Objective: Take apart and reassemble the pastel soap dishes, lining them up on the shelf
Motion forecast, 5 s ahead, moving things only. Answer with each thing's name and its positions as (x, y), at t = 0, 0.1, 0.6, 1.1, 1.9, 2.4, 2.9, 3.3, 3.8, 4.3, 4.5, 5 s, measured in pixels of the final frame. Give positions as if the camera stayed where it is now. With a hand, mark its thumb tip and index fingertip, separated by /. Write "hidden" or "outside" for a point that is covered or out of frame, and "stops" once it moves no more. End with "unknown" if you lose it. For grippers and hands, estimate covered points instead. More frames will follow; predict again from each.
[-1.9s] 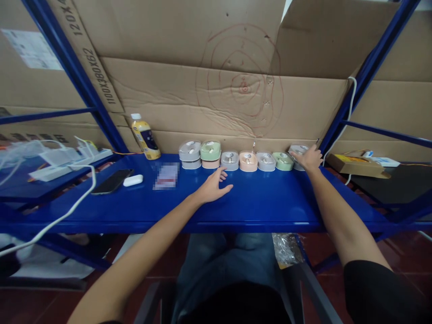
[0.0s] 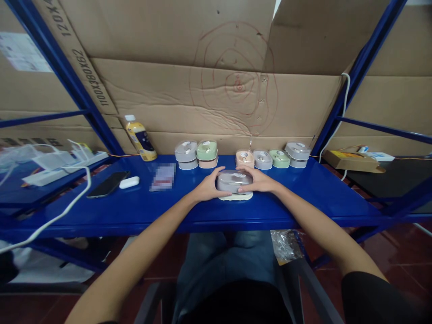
gray soap dish with clear lid: (298, 150) (298, 150) (298, 150) (298, 150) (298, 150) (298, 150) (298, 150) (298, 150) (294, 150) (280, 150) stops
gray soap dish with clear lid: (234, 182) (233, 179) (227, 172) (235, 183) (231, 185) (251, 155) (278, 149) (279, 150) (277, 150) (262, 150) stops
green soap dish with clear lid: (207, 149) (207, 149) (207, 149) (207, 149) (207, 149) (207, 149) (207, 149) (207, 149) (207, 149) (210, 150) (210, 149) (240, 176)
peach soap dish with clear lid: (244, 159) (244, 159) (244, 159) (244, 159) (244, 159) (244, 159) (244, 159) (244, 159) (241, 160) (226, 160) stops
gray soap dish with clear lid: (263, 160) (263, 160) (263, 160) (263, 160) (263, 160) (263, 160) (263, 160) (263, 160) (260, 160) (245, 160) stops
green soap dish with clear lid: (279, 159) (279, 159) (279, 159) (279, 159) (279, 159) (279, 159) (279, 159) (279, 159) (278, 163) (263, 164) stops
gray soap dish with clear lid: (298, 163) (298, 163) (298, 163) (298, 163) (298, 163) (298, 163) (298, 163) (296, 163) (295, 163) (281, 164) stops
left hand: (231, 195)/(226, 167) (229, 190)/(224, 165) (224, 183)/(221, 165) (230, 200)/(225, 165) (227, 201)/(225, 172) (224, 181)/(220, 166) (225, 182)/(222, 172) (225, 182)/(222, 173) (224, 181)/(221, 173) (216, 161)/(212, 145) (214, 158)/(213, 145) (234, 193)/(239, 174)
right hand: (238, 192)/(234, 170) (240, 184)/(236, 166) (254, 157)/(252, 150) (239, 197)/(233, 171) (233, 198)/(230, 173) (251, 168)/(255, 145) (271, 153)/(282, 145) (286, 142)/(296, 137) (306, 144)/(301, 147) (290, 146)/(287, 148) (294, 145)/(291, 149) (239, 189)/(233, 160)

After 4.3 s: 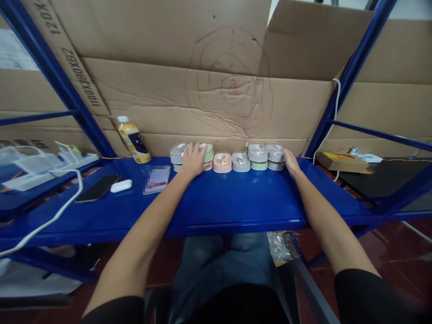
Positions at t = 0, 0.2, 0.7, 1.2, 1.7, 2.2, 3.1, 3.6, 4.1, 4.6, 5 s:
green soap dish with clear lid: (206, 151) (206, 151) (236, 178) (225, 181) (225, 182) (217, 161) (225, 180) (226, 180) (226, 178) (227, 180) (227, 181)
left hand: (212, 162)/(208, 147) (210, 159)/(209, 147) (230, 195)/(235, 176) (229, 201)/(229, 166) (225, 192)/(225, 169) (210, 167)/(215, 168) (228, 193)/(220, 165) (227, 194)/(222, 164) (228, 191)/(220, 163) (228, 193)/(221, 165) (227, 196)/(221, 165)
right hand: (285, 148)/(282, 149) (289, 147)/(286, 151) (235, 190)/(229, 162) (222, 196)/(225, 171) (228, 178)/(231, 161) (250, 157)/(249, 151) (225, 193)/(225, 169) (224, 195)/(221, 170) (224, 192)/(221, 169) (227, 187)/(221, 172) (227, 189)/(220, 174)

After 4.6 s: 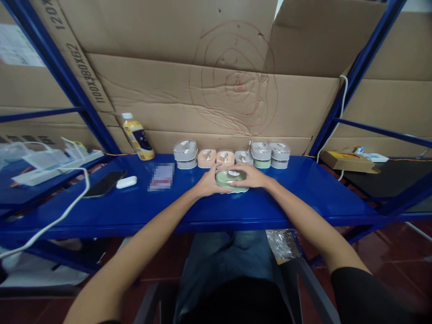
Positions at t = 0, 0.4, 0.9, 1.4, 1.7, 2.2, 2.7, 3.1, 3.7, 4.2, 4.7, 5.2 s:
green soap dish with clear lid: (231, 178) (230, 179) (229, 180) (230, 182) (229, 181) (228, 182) (236, 145) (239, 148) (238, 149) (242, 149) stops
gray soap dish with clear lid: (185, 150) (185, 150) (185, 150) (185, 150) (185, 150) (185, 150) (185, 150) (185, 150) (185, 150) (188, 148) (184, 144) (225, 179)
left hand: (232, 191)/(224, 163) (231, 194)/(224, 163) (229, 195)/(227, 164) (229, 197)/(228, 166) (229, 195)/(230, 169) (222, 194)/(226, 170) (221, 176)/(219, 176) (223, 178)/(220, 181) (220, 178)/(220, 181) (198, 153)/(178, 140) (193, 151)/(174, 140) (223, 193)/(228, 167)
right hand: (231, 185)/(224, 170) (230, 187)/(224, 172) (229, 187)/(223, 173) (230, 189)/(223, 174) (229, 189)/(224, 173) (234, 197)/(228, 171) (233, 152)/(243, 138) (231, 151)/(245, 142) (229, 152)/(237, 148) (229, 177)/(235, 180) (231, 175)/(235, 178) (227, 194)/(222, 162)

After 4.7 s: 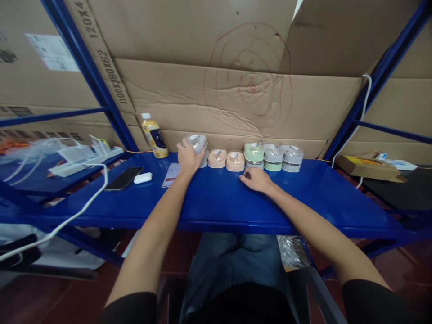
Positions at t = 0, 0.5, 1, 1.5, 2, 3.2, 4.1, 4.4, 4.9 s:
gray soap dish with clear lid: (196, 144) (235, 180) (237, 184) (227, 157) (237, 180) (237, 182) (226, 144) (236, 148) (237, 150)
left hand: (204, 151)/(187, 139) (232, 193)/(238, 168) (234, 195)/(237, 172) (222, 164)/(226, 164) (236, 189)/(236, 169) (237, 198)/(238, 169) (231, 153)/(215, 143) (242, 152)/(226, 145) (235, 148)/(227, 147)
right hand: (241, 177)/(245, 180) (237, 195)/(232, 163) (244, 175)/(244, 159) (255, 160)/(255, 153) (245, 177)/(244, 159) (235, 194)/(229, 171) (253, 159)/(253, 158) (257, 155)/(255, 158) (256, 155)/(255, 159)

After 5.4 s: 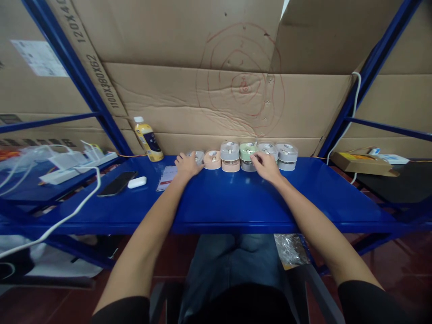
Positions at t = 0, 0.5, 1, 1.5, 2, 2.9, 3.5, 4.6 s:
gray soap dish with clear lid: (197, 158) (191, 155) (232, 183) (232, 186) (225, 165) (232, 182) (233, 185) (213, 149)
left hand: (204, 165)/(194, 155) (195, 158)/(185, 149) (228, 193)/(235, 176) (232, 198)/(232, 169) (219, 175)/(222, 169) (235, 196)/(227, 163) (234, 199)/(232, 169) (214, 147)/(206, 147)
right hand: (250, 156)/(250, 162) (251, 156)/(250, 162) (236, 195)/(229, 164) (235, 182)/(233, 164) (248, 161)/(250, 154) (232, 195)/(224, 172) (232, 200)/(225, 174) (261, 149)/(252, 155)

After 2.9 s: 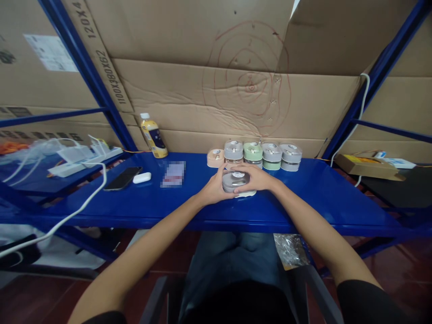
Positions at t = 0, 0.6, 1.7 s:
gray soap dish with clear lid: (236, 181) (236, 184) (216, 148)
left hand: (238, 195)/(231, 162) (237, 198)/(236, 168) (217, 145)/(209, 146)
right hand: (235, 193)/(228, 170) (234, 199)/(228, 173) (265, 148)/(256, 154)

